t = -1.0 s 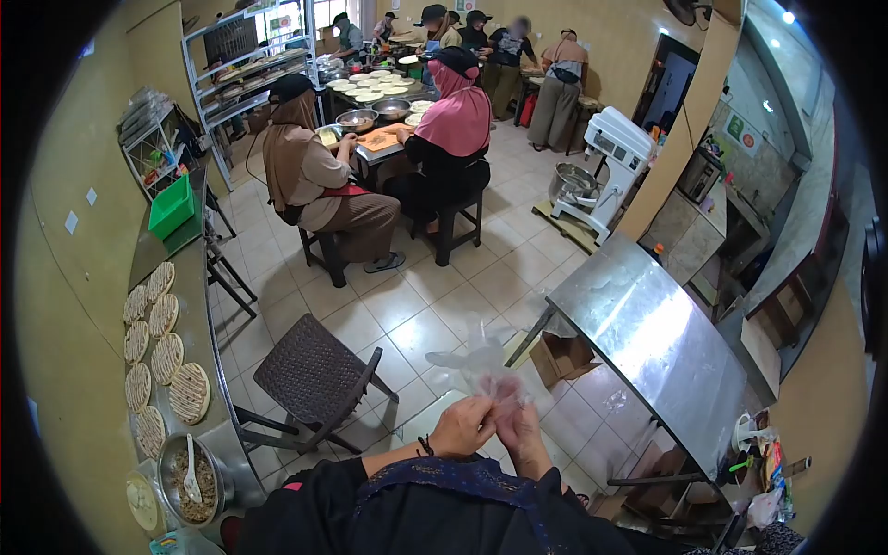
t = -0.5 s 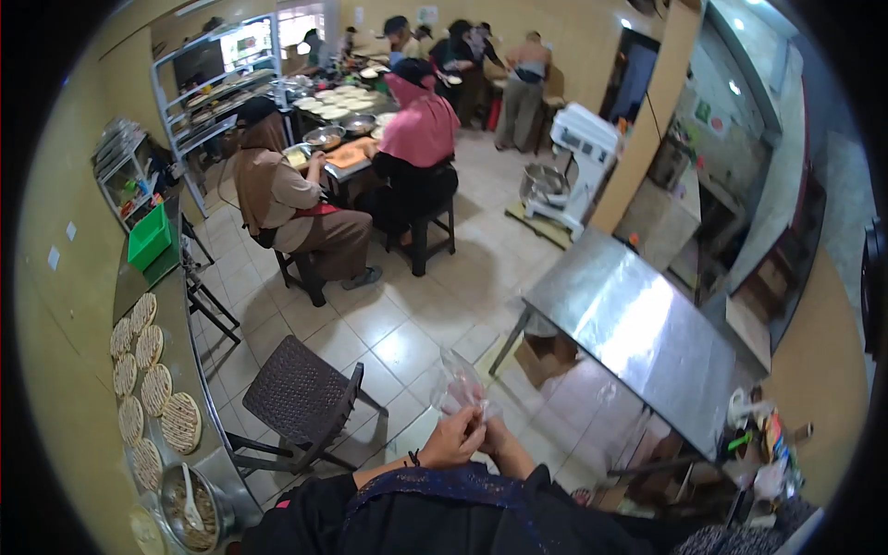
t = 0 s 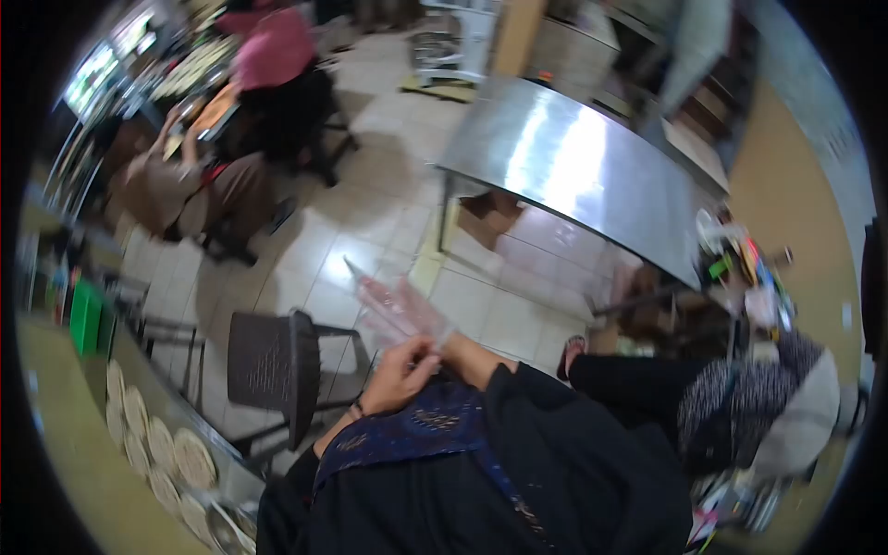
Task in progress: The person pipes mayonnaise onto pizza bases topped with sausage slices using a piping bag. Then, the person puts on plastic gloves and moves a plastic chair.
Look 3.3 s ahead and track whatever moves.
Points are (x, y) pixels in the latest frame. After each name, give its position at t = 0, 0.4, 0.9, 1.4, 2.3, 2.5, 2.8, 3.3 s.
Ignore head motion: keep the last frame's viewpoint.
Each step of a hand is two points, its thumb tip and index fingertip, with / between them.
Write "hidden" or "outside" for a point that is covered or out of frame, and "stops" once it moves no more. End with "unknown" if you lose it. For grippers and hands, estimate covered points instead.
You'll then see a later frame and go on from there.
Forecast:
dark brown woven plastic chair: (277, 368) (277, 368) (277, 379) (292, 360) (337, 421) (369, 461) (386, 498) (368, 524)
left hand: (434, 357)/(431, 352) (337, 380)/(338, 369) (298, 446)/(306, 439) (312, 429)/(316, 421) (395, 473)/(391, 462) (439, 507)/(433, 496) (449, 538)/(434, 530) outside/(409, 550)
right hand: (406, 276)/(373, 276) (297, 300)/(316, 307) (305, 322)/(306, 324) (350, 328)/(349, 328) (353, 330)/(355, 332) (376, 370)/(378, 370) (357, 442)/(360, 440) (315, 524)/(314, 515)

